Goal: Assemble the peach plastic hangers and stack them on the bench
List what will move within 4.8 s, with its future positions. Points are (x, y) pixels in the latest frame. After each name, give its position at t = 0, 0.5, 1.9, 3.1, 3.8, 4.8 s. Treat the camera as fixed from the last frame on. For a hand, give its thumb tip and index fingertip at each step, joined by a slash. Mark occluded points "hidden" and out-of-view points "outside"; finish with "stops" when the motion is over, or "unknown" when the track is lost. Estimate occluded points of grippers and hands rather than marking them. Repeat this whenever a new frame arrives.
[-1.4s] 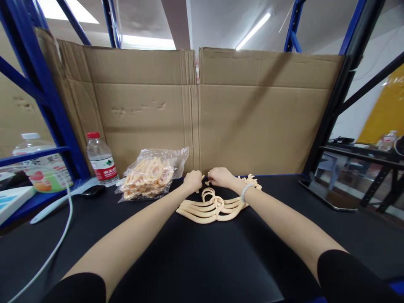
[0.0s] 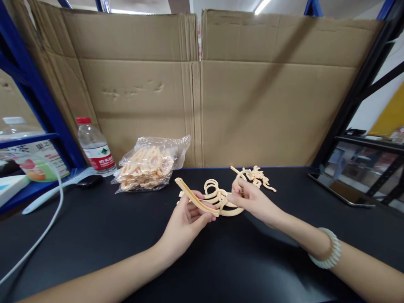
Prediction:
peach plastic hanger arm: (195, 199) (194, 200) (195, 205) (199, 212) (199, 213) (201, 211)
peach plastic hanger hook: (239, 178) (231, 180) (229, 192) (226, 193) (224, 194) (228, 196)
left hand: (215, 212)/(202, 200) (214, 214)/(202, 200) (217, 217)/(214, 212) (215, 219)/(216, 218) (217, 222)/(218, 220) (219, 222)/(219, 219)
right hand: (228, 190)/(241, 196) (232, 189)/(229, 201) (221, 215)/(223, 210) (220, 214)/(222, 211) (220, 216)/(222, 213) (217, 218)/(226, 215)

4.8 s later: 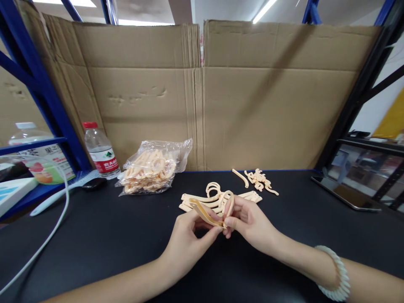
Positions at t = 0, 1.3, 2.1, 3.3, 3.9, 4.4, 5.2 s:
peach plastic hanger arm: (204, 214) (196, 203) (193, 203) (192, 202) (193, 202) (192, 202) (193, 206)
peach plastic hanger hook: (230, 199) (225, 200) (220, 198) (221, 199) (221, 198) (221, 198) (219, 205)
peach plastic hanger arm: (242, 177) (241, 177) (241, 177) (236, 180) (232, 177) (232, 177) (229, 193)
left hand: (222, 226)/(221, 222) (226, 222)/(217, 221) (221, 217)/(214, 218) (222, 217)/(215, 218) (221, 218)/(215, 219) (221, 218)/(215, 219) (222, 222)/(213, 217)
right hand: (220, 221)/(228, 219) (241, 187)/(235, 185) (249, 186)/(239, 188) (243, 187)/(240, 192) (248, 177)/(238, 180) (251, 175)/(241, 174) (224, 211)/(222, 205)

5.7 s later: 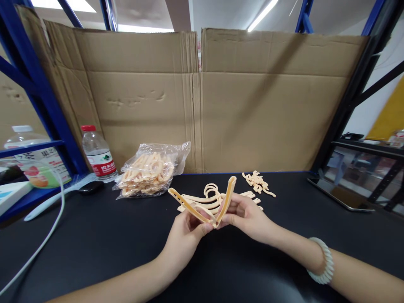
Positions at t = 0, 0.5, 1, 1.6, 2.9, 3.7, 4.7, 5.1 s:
peach plastic hanger arm: (190, 208) (190, 208) (190, 209) (190, 209) (195, 214) (191, 210) (182, 207) (180, 209)
peach plastic hanger hook: (218, 205) (218, 206) (218, 208) (213, 212) hidden hidden (209, 205) (209, 206)
peach plastic hanger arm: (227, 200) (227, 202) (229, 203) (241, 211) (229, 204) (218, 206) (217, 195) (217, 193)
right hand: (220, 222)/(220, 210) (219, 225)/(224, 216) (219, 222)/(220, 212) (219, 219)/(223, 214) (223, 221)/(221, 214) (218, 222)/(221, 219) (216, 214)/(219, 213) (216, 213)/(220, 213)

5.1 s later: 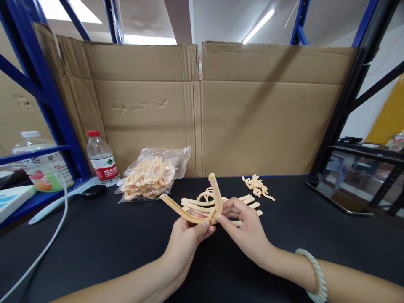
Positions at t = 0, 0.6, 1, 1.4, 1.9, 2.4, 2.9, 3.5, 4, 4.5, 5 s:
peach plastic hanger arm: (182, 212) (195, 213) (190, 209) (192, 212) (193, 215) (190, 212) (194, 207) (189, 215) (197, 227) (209, 229) (211, 222)
peach plastic hanger hook: (210, 209) (210, 211) (207, 205) (207, 210) (207, 217) (206, 216) (209, 202) (219, 206) (225, 207) (226, 205) (226, 199)
peach plastic hanger arm: (217, 196) (202, 200) (209, 196) (222, 200) (221, 203) (220, 205) (224, 197) (230, 226) (236, 228) (237, 228) (234, 220)
left hand: (215, 220)/(207, 220) (222, 226)/(213, 225) (219, 222)/(212, 221) (219, 229)/(211, 227) (220, 232)/(214, 232) (217, 227)/(208, 225) (220, 224)/(212, 223) (194, 202)/(187, 204) (190, 209)/(190, 205) (202, 232)/(207, 231) (201, 222)/(208, 224)
right hand: (216, 216)/(220, 216) (217, 216)/(215, 214) (218, 216)/(214, 207) (219, 219)/(216, 216) (219, 222)/(216, 219) (214, 230)/(217, 225) (216, 220)/(220, 215) (238, 229)/(237, 220) (247, 226)/(237, 227) (243, 230)/(237, 227) (239, 220)/(236, 219)

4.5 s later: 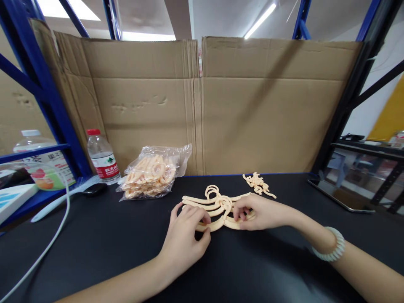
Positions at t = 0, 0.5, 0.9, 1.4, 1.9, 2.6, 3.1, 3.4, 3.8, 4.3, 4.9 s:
peach plastic hanger arm: (210, 226) (212, 220) (208, 209) (198, 206) (198, 206) (198, 206) (198, 206) (209, 208) (208, 214) (207, 208) (196, 200)
peach plastic hanger hook: (227, 202) (227, 197) (225, 188) (225, 187) (225, 187) (225, 187) (225, 187) (226, 188) (226, 189) (225, 184) (205, 175)
peach plastic hanger arm: (238, 225) (234, 217) (231, 207) (241, 208) (241, 208) (241, 208) (241, 208) (242, 209) (239, 219) (238, 235) (225, 207)
small curved peach plastic clip: (270, 194) (270, 194) (270, 194) (270, 194) (270, 194) (270, 194) (270, 194) (270, 194) (270, 196) (276, 184) (245, 179)
left hand: (203, 229)/(208, 228) (202, 220)/(209, 222) (202, 221)/(211, 209) (213, 232)/(221, 235) (214, 235)/(222, 239) (214, 231)/(221, 235) (211, 229)/(219, 219) (207, 223)/(212, 212) (205, 216)/(208, 215) (205, 212)/(204, 213) (200, 205)/(202, 200)
right hand: (244, 227)/(238, 225) (240, 217)/(237, 217) (235, 206)/(232, 208) (224, 237)/(226, 242) (225, 231)/(223, 239) (224, 232)/(222, 237) (245, 200)/(243, 205) (268, 183)/(271, 187) (270, 198)/(275, 198) (285, 175)/(288, 179) (245, 193)/(251, 194)

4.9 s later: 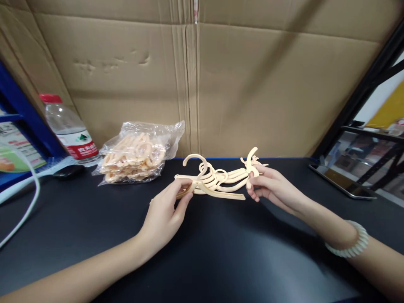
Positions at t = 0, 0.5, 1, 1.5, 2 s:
small curved peach plastic clip: (251, 164) (253, 175) (248, 180) (248, 181) (252, 176)
right hand: (245, 180)/(252, 181) (247, 187)/(247, 185) (244, 186)/(245, 189) (241, 188)/(245, 191) (240, 186)/(246, 187)

